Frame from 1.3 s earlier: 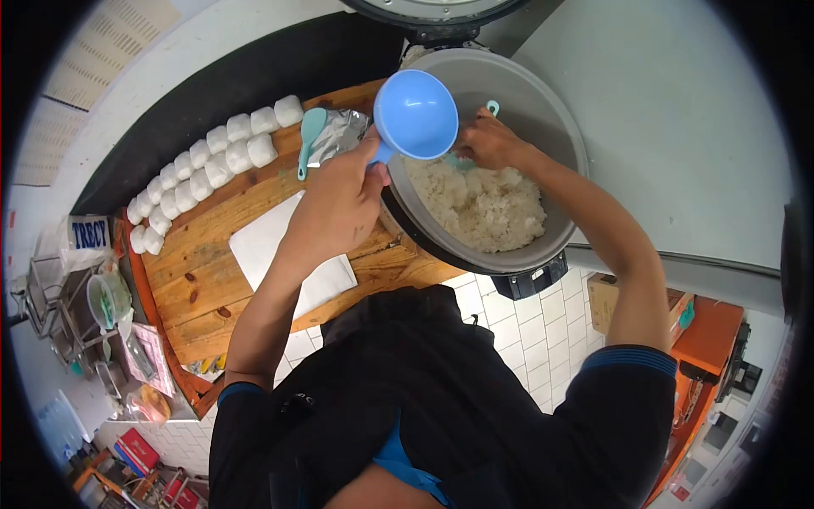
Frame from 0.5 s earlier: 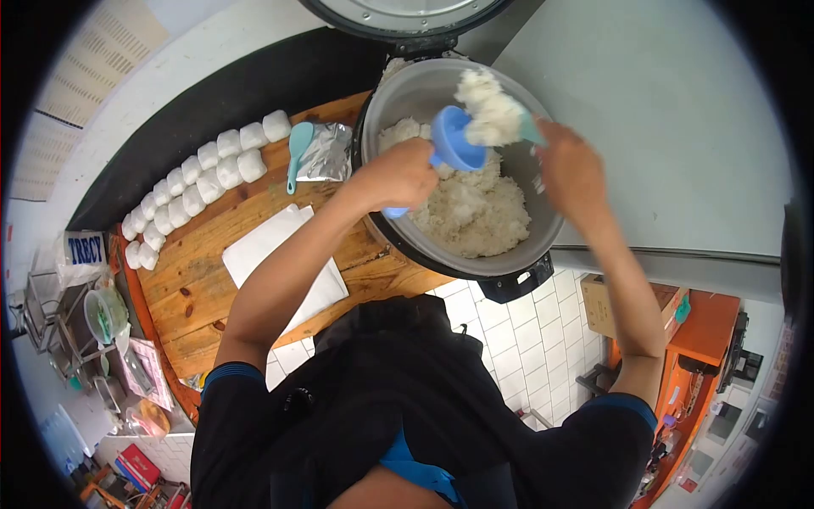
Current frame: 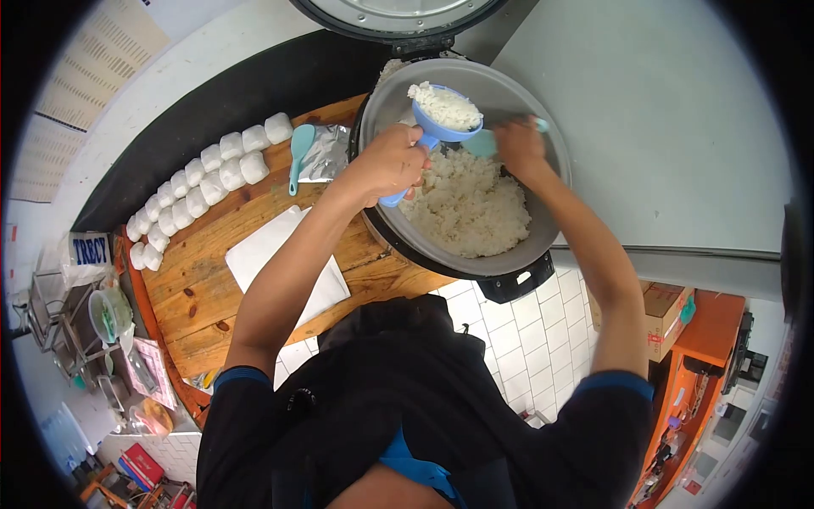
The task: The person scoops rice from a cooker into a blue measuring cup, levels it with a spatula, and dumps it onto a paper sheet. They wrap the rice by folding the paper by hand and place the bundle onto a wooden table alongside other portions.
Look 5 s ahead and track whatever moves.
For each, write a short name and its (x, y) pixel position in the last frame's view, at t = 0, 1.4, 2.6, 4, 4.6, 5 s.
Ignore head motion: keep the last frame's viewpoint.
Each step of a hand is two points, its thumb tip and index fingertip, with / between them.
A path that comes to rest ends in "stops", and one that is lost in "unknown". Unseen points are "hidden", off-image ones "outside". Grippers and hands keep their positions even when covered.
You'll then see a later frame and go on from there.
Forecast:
blue measuring cup: (443, 123) (448, 135) (452, 125) (326, 265) (270, 281) (315, 215)
teal rice spatula: (486, 143) (486, 161) (467, 137) (472, 165) stops
portion of white rice: (445, 107) (460, 114) (474, 103) (326, 255) (288, 273) (272, 280)
left hand: (425, 150)/(433, 154) (437, 167)/(446, 165) (425, 179)/(426, 131) (293, 324)/(309, 308) (278, 315)/(247, 282) (278, 314)/(247, 281)
right hand: (503, 142)/(499, 131) (519, 216)/(512, 184) (493, 166)/(496, 202) (347, 243)/(311, 246) (267, 292)/(264, 268) (313, 217)/(324, 204)

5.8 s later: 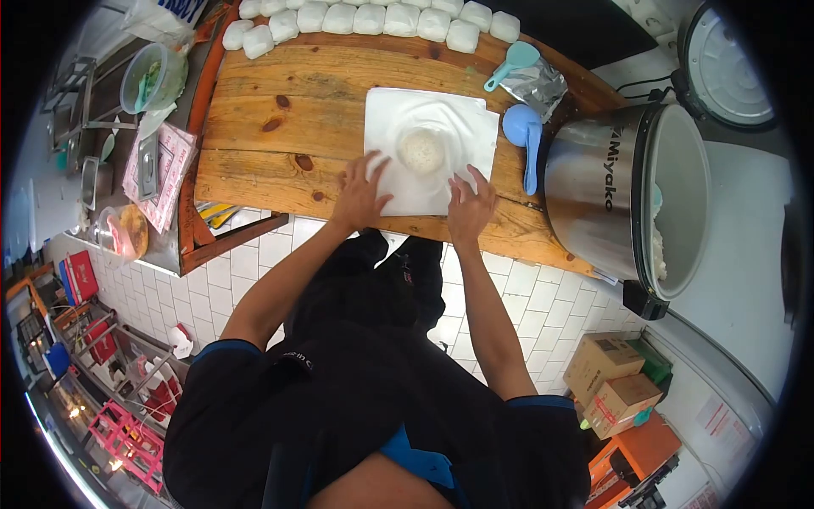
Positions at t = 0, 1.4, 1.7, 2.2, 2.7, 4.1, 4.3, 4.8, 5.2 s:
blue measuring cup: (523, 129) (523, 129) (523, 129) (523, 129) (523, 129) (501, 130) (546, 113) (610, 116) (593, 105)
teal rice spatula: (656, 201) (656, 201) (656, 201) (656, 201) (656, 201) (656, 201) (657, 198) (658, 199) (666, 176)
white paper sheet: (426, 155) (419, 160) (422, 183) (415, 180) (432, 168) (501, 44) stops
left hand: (394, 198)/(386, 156) (418, 166)/(408, 136) (397, 165)/(407, 146) (382, 172)/(393, 157) (405, 174)/(411, 158) (521, 158)/(525, 166) (589, 150)/(583, 163) (645, 144)/(638, 138) (631, 137)/(621, 131)
right hand: (454, 184)/(457, 172) (423, 137)/(427, 121) (422, 198)/(415, 179) (441, 178)/(445, 166) (426, 169)/(438, 162) (626, 205)/(624, 181) (657, 208)/(659, 216) (662, 205)/(662, 209) (670, 194)/(671, 197)

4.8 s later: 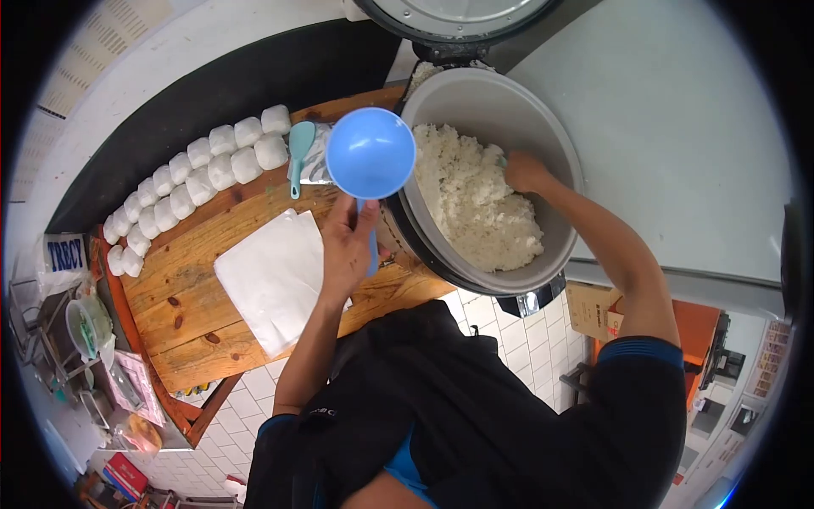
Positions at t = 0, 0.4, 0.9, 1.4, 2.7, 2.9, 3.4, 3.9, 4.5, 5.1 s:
blue measuring cup: (370, 157) (350, 160) (295, 200) (331, 175) (446, 116) (451, 116) (456, 145) (461, 136) (478, 145) (483, 143)
teal rice spatula: (504, 163) (490, 141) (473, 177) (510, 226) (461, 183) (480, 214) (560, 151) (552, 183) (542, 130) (511, 187)
portion of white rice: hidden hidden hidden hidden (477, 109) (476, 112) (483, 146) (479, 122) (499, 144) (507, 145)
left hand: (374, 193)/(378, 179) (360, 195)/(366, 182) (313, 230)/(327, 225) (335, 215)/(349, 207) (457, 158)/(456, 159) (452, 160)/(453, 161) (454, 178)/(457, 170) (468, 177)/(468, 172) (471, 190)/(462, 193) (474, 177)/(454, 153)
right hand: (509, 167)/(515, 169) (503, 156)/(508, 157) (486, 177)/(482, 175) (504, 227)/(499, 218) (471, 183)/(470, 174) (490, 218)/(487, 206) (567, 183)/(568, 159) (564, 225)/(559, 214) (557, 157)/(550, 187) (469, 147)/(462, 132)

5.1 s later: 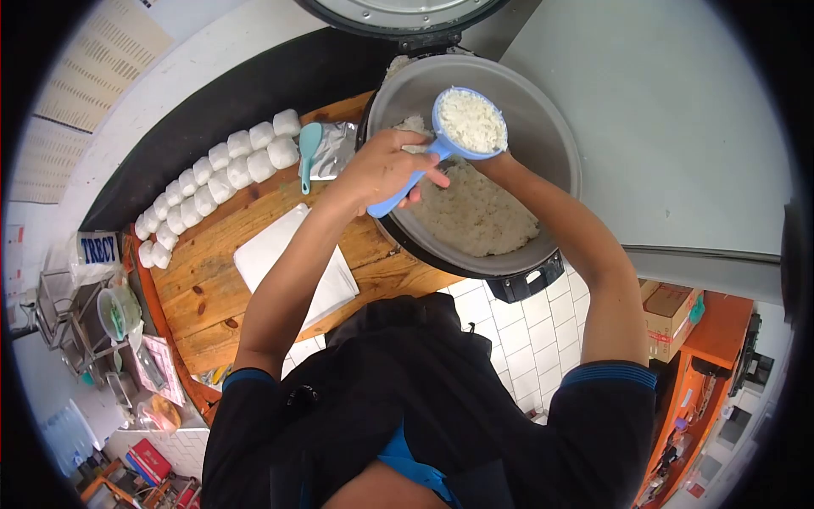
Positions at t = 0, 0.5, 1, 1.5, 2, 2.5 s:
blue measuring cup: (467, 126) (421, 87) (460, 134) (465, 127) (453, 124) (469, 134)
teal rice spatula: (491, 166) (475, 210) (489, 129) (488, 153) (476, 137) (519, 118)
portion of white rice: (472, 121) (424, 75) (466, 122) (491, 111) (465, 110) (478, 132)
left hand: (434, 155)/(425, 136) (407, 121)/(411, 106) (440, 160)/(445, 126) (447, 178)/(438, 127) (441, 176)/(423, 118) (436, 174)/(434, 126)
right hand: (461, 133)/(453, 118) (488, 212)/(479, 199) (521, 181)/(515, 145) (516, 177)/(518, 199) (493, 167)/(492, 199) (531, 141)/(532, 168)

